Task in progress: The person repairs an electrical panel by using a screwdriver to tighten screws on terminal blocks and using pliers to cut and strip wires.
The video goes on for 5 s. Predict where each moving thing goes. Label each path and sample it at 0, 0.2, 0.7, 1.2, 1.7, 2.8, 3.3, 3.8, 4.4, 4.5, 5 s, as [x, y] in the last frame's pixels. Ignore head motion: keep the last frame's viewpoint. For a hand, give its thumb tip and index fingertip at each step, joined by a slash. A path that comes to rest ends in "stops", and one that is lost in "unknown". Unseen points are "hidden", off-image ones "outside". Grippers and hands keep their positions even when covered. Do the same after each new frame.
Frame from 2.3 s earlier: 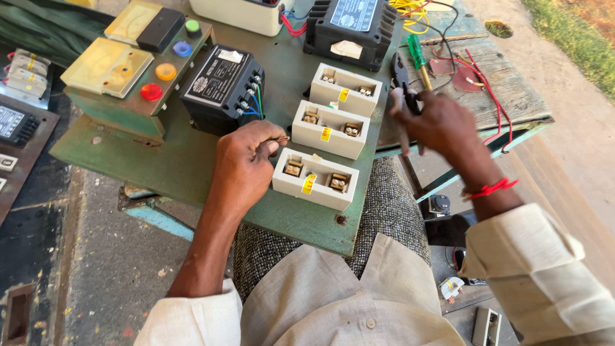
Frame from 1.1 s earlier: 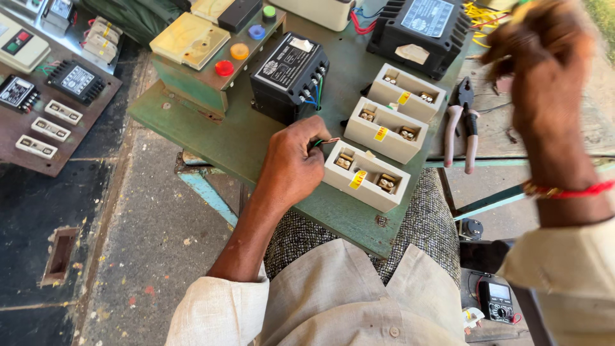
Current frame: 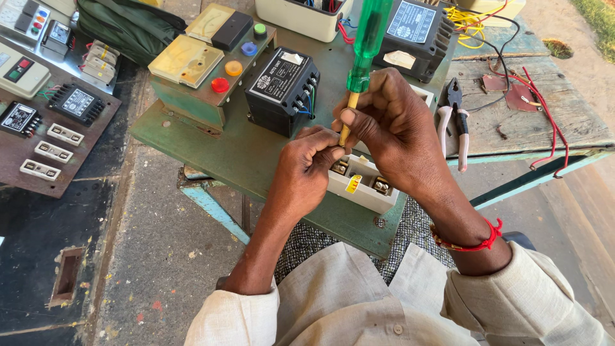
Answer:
green-handled screwdriver: [358, 79] [357, 81] [356, 86] [357, 89] [362, 91] [339, 98] [353, 101] [357, 99] [358, 97] [360, 96] [365, 95]
left hand: [343, 150]/[347, 142] [342, 150]/[347, 145] [343, 151]/[347, 144] [343, 152]/[346, 146] [343, 153]/[344, 146] [347, 143]/[342, 132] [353, 149]/[340, 143] [348, 151]/[345, 133] [351, 147]/[343, 142] [357, 152]/[345, 143] [351, 146]/[353, 144]
right hand: [346, 111]/[361, 102] [344, 114]/[360, 102] [344, 118]/[353, 103] [344, 122]/[353, 106] [345, 116]/[356, 87] [315, 119]/[328, 90] [331, 124]/[339, 103] [334, 129]/[334, 104] [331, 128]/[331, 104] [339, 130]/[338, 109] [341, 130]/[348, 121]

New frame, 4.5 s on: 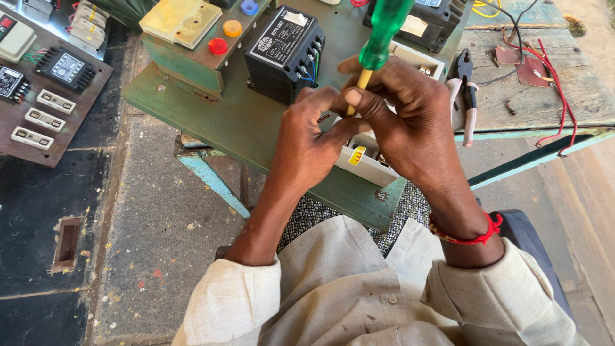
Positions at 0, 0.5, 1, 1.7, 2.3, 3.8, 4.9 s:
green-handled screwdriver: [372, 58] [378, 57] [379, 56] [385, 61] [374, 56] [402, 50] [364, 85]
left hand: [365, 122]/[353, 112] [359, 116]/[361, 113] [359, 118]/[361, 119] [366, 121]/[352, 115] [366, 119]/[364, 103] [311, 127]/[316, 115] [309, 124]/[321, 121]
right hand: [348, 96]/[347, 72] [350, 96]/[358, 86] [349, 95]/[360, 87] [350, 100]/[353, 76] [355, 94]/[356, 72] [393, 86]/[387, 84] [356, 106]/[377, 114]

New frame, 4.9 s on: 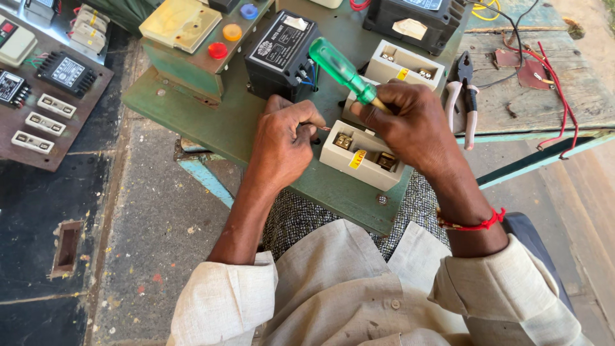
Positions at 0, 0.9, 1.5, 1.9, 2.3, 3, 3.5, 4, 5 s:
green-handled screwdriver: [363, 90] [358, 99] [360, 97] [367, 90] [409, 74] [424, 57] [402, 46] [398, 48] [388, 56]
left hand: [308, 129]/[320, 125] [321, 142]/[322, 129] [325, 142]/[327, 137] [317, 142]/[322, 136] [322, 144]/[326, 138] stops
right hand: [356, 110]/[376, 119] [355, 113]/[365, 114] [354, 115]/[365, 111] [362, 104]/[368, 97] [401, 93]/[401, 81] [405, 74]/[430, 49] [373, 56]/[418, 44] [367, 56]/[412, 40] [344, 92]/[363, 63]

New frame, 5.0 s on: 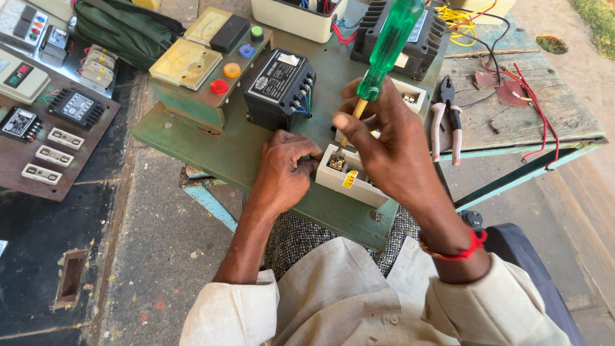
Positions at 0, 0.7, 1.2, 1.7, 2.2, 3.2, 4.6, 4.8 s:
green-handled screwdriver: [370, 86] [369, 88] [381, 92] [366, 92] [356, 85] [364, 82] [352, 80] [366, 80]
left hand: [317, 166]/[320, 161] [316, 168]/[319, 161] [314, 165]/[319, 159] [314, 164]/[318, 158] [316, 153]/[320, 146] [353, 147]/[348, 143] [349, 145]/[344, 143] [349, 144]/[344, 143]
right hand: [333, 119]/[349, 93] [332, 131]/[348, 120] [347, 131]/[349, 109] [335, 130]/[347, 119] [330, 130]/[345, 122] outside/[380, 55] outside/[354, 42] [374, 6]/[382, 60]

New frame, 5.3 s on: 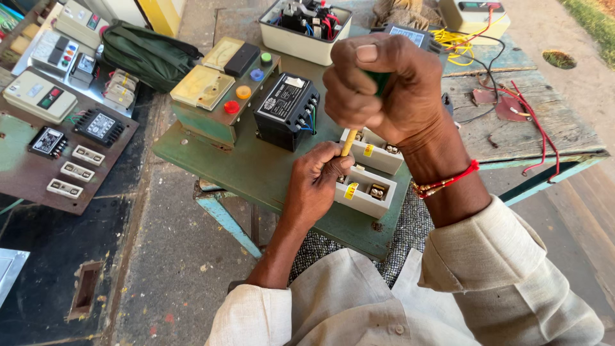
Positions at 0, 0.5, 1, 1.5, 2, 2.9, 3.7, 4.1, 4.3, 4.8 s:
green-handled screwdriver: [364, 101] [362, 105] [364, 108] [359, 109] [356, 106] [361, 109] [361, 110] [362, 113] [363, 110] [356, 101]
left hand: [353, 157]/[348, 159] [352, 159]/[346, 164] [349, 162]/[349, 169] [350, 160]/[350, 170] [350, 154]/[354, 158] [356, 161]/[359, 154] [356, 160]/[361, 156] [360, 162]/[362, 152] [361, 153]/[354, 151] [360, 148]/[358, 127]
right hand: [368, 29]/[378, 82] [365, 45]/[379, 88] [365, 43]/[382, 82] [356, 55]/[370, 83] [342, 15]/[355, 58] [369, 10]/[359, 65] [370, 15]/[363, 66] [377, 19]/[362, 71] [385, 17]/[357, 62] [337, 110]/[364, 82]

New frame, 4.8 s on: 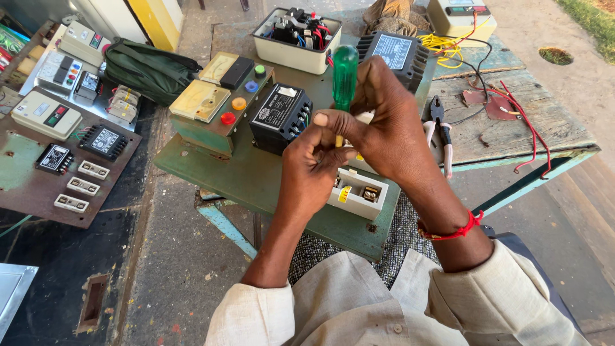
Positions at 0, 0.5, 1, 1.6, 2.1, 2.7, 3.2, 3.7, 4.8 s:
green-handled screwdriver: [342, 106] [338, 110] [336, 113] [348, 104] [351, 106] [344, 113] [335, 113] [336, 118] [341, 109]
left hand: [349, 151]/[346, 131] [346, 147]/[351, 135] [342, 149]/[350, 142] [352, 150]/[350, 149] [351, 155]/[350, 152] [350, 155]/[348, 155] [342, 150]/[340, 157] [341, 152]/[342, 160] [346, 156]/[346, 160]
right hand: [323, 115]/[348, 87] [325, 129]/[343, 107] [335, 132]/[335, 108] [335, 112]/[358, 102] [332, 110]/[355, 85] [329, 80]/[324, 97] [332, 38]/[320, 73] [336, 56]/[329, 87] [357, 32]/[336, 77]

